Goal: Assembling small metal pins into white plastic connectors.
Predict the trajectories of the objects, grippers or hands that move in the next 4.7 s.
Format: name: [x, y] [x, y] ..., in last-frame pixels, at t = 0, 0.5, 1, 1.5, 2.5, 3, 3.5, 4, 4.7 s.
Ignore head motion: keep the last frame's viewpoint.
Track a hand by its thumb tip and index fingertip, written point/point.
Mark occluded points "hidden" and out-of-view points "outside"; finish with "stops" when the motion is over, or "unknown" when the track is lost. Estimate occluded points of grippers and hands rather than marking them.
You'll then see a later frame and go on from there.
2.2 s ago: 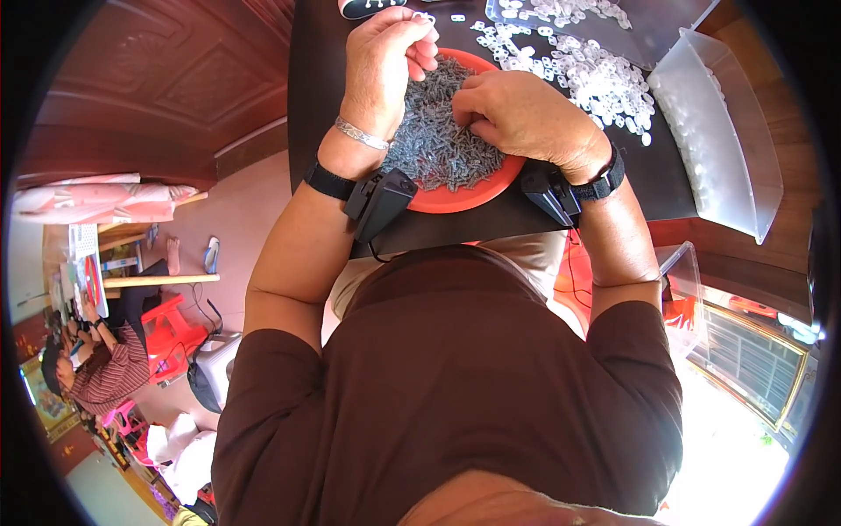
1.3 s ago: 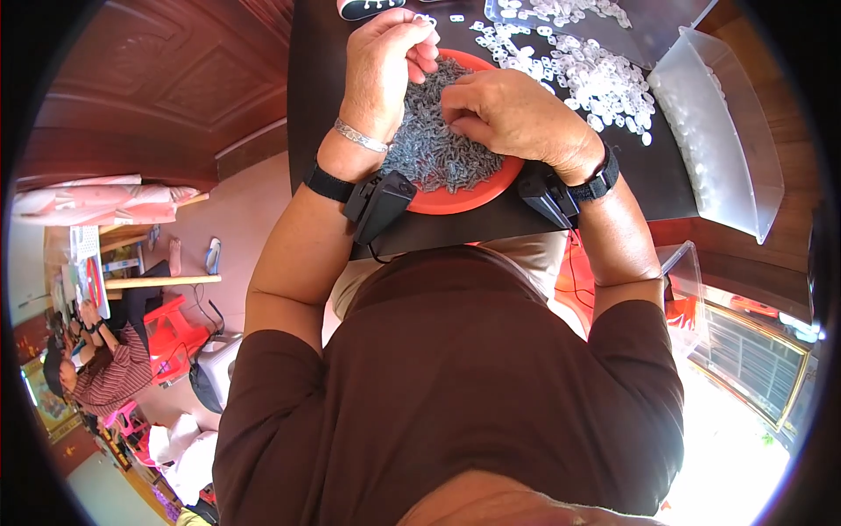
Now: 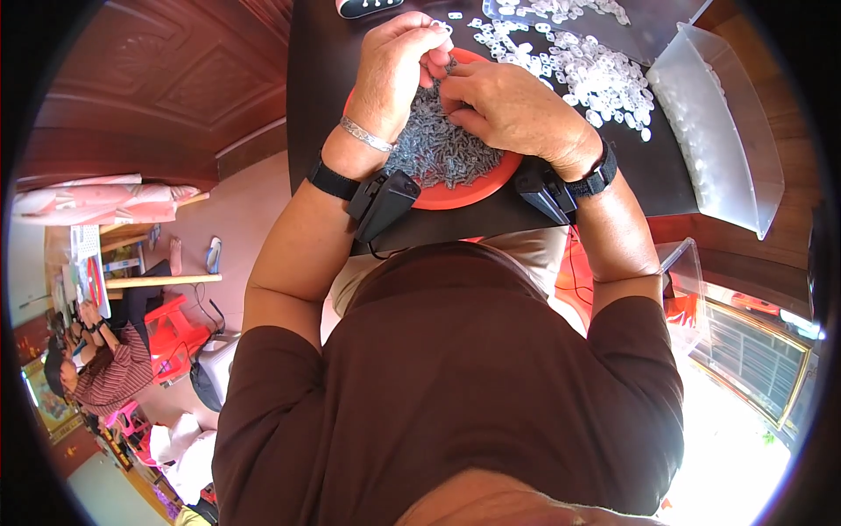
white plastic connector: [443, 28] [451, 34] [459, 41] [464, 46] [451, 37] [448, 33] [431, 19] [428, 16] [435, 23]
left hand: [440, 30]/[450, 40] [447, 34]/[455, 50] [451, 39]/[461, 59] [457, 45]/[464, 64] [445, 37]/[455, 52] [440, 31]/[452, 46] [416, 21]/[431, 30] [417, 13]/[433, 31] [423, 20]/[439, 31]
right hand: [460, 114]/[459, 109] [461, 119]/[460, 113] [460, 127]/[460, 115] [462, 131]/[465, 119] [461, 124]/[461, 115] [451, 123]/[452, 115] [441, 99]/[445, 91] [448, 135]/[447, 120] [446, 106]/[448, 97]

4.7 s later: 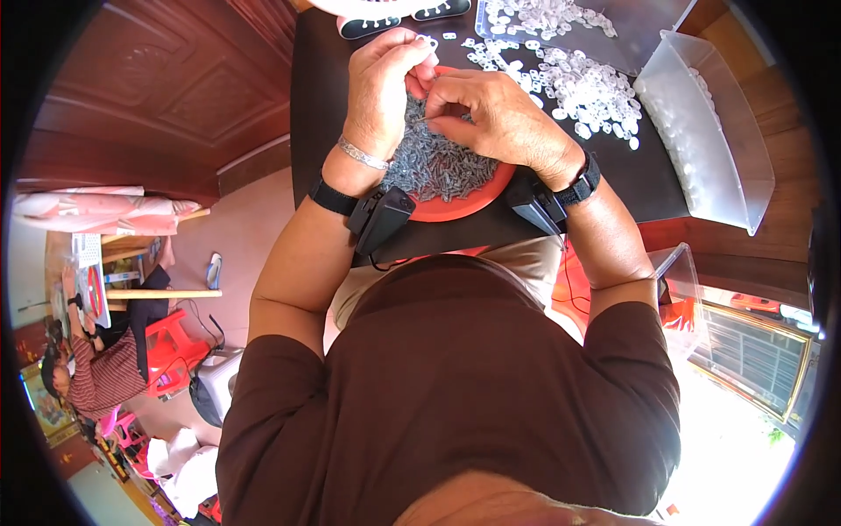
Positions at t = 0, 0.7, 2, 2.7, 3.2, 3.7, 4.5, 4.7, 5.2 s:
white plastic connector: [430, 43] [437, 64] [446, 70] [457, 72] [461, 73] [464, 67] [400, 131] [408, 131] [417, 142]
small metal pin: hidden [444, 67] [454, 65] [462, 70] [464, 68] [471, 59] [401, 122] [409, 121] [421, 132]
left hand: [419, 42]/[433, 52] [420, 53]/[426, 79] [435, 63]/[438, 84] [450, 67]/[448, 90] [458, 74]/[462, 88] [458, 63]/[457, 85] [392, 135]/[404, 153] [402, 129]/[414, 142] [412, 144]/[426, 158]
right hand: [441, 123]/[443, 115] [451, 74]/[453, 67] [464, 69]/[465, 63] [471, 68]/[472, 65] [471, 66]/[476, 66] [495, 38]/[483, 59] [446, 138]/[441, 126] [433, 123]/[446, 112] [461, 128]/[452, 114]

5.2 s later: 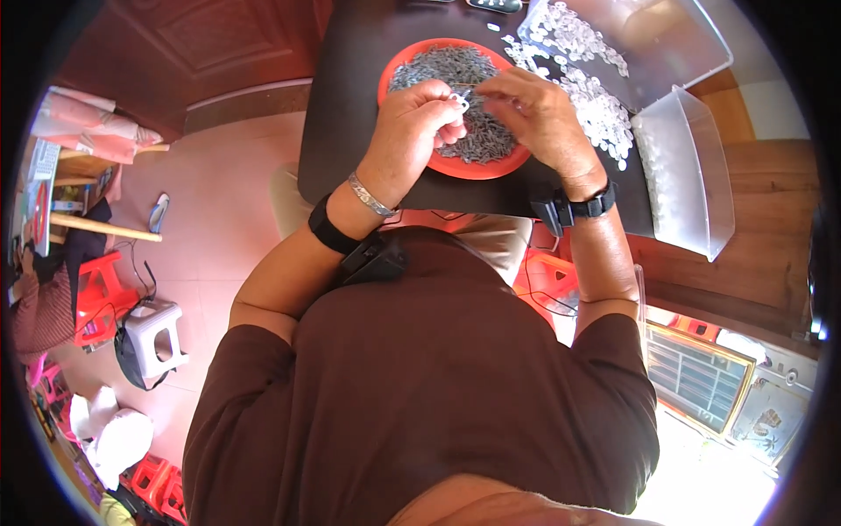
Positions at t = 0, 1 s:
white plastic connector: [460, 101] [460, 136]
left hand: [456, 101]/[461, 119] [458, 136]/[448, 155]
right hand: [492, 105]/[489, 91] [551, 104]/[554, 97]

